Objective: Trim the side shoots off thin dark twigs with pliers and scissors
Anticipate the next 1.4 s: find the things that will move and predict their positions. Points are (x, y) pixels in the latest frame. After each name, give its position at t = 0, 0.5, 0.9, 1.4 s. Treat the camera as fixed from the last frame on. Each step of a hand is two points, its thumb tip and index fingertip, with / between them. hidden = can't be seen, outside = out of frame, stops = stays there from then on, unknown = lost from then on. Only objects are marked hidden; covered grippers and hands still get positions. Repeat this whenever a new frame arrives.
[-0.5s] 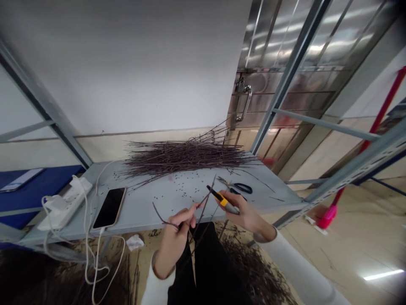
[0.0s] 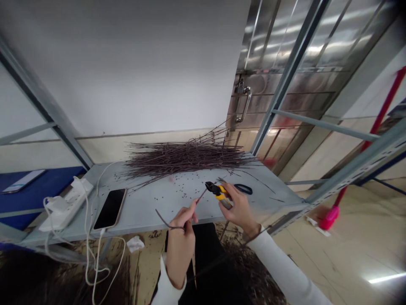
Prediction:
yellow-handled pliers: (218, 192) (214, 222) (234, 202) (258, 194)
thin dark branching twig: (187, 223) (187, 220) (179, 217) (179, 214)
left hand: (192, 215)/(200, 201) (192, 207)/(202, 214) (187, 208)/(196, 200) (187, 202)/(189, 191)
right hand: (223, 202)/(218, 190) (212, 237)/(211, 229) (229, 219)/(227, 212) (242, 198)/(246, 194)

